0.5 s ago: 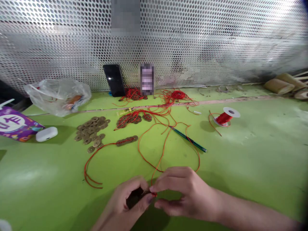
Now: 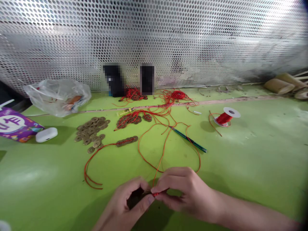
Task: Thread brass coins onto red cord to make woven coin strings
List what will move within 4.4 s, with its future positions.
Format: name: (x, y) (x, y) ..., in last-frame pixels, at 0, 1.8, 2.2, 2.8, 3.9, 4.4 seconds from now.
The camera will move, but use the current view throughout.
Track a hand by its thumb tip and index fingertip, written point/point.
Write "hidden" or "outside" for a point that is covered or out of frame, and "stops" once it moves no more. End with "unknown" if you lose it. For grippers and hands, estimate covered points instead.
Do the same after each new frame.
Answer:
brass coin string on red cord: (143, 194) (109, 161) (99, 160) (89, 148) (102, 157) (132, 225)
green pen: (189, 140) (189, 140) (189, 140) (189, 140) (195, 138) (208, 134)
left hand: (153, 193)/(147, 203) (121, 149)/(118, 153) (107, 141)/(110, 147) (95, 130)/(97, 126) (114, 149)/(114, 149) (150, 224)/outside
right hand: (157, 197)/(154, 196) (202, 118)/(201, 117) (216, 120)/(214, 118) (217, 131)/(216, 126) (197, 141)/(197, 134) (216, 144)/(211, 138)

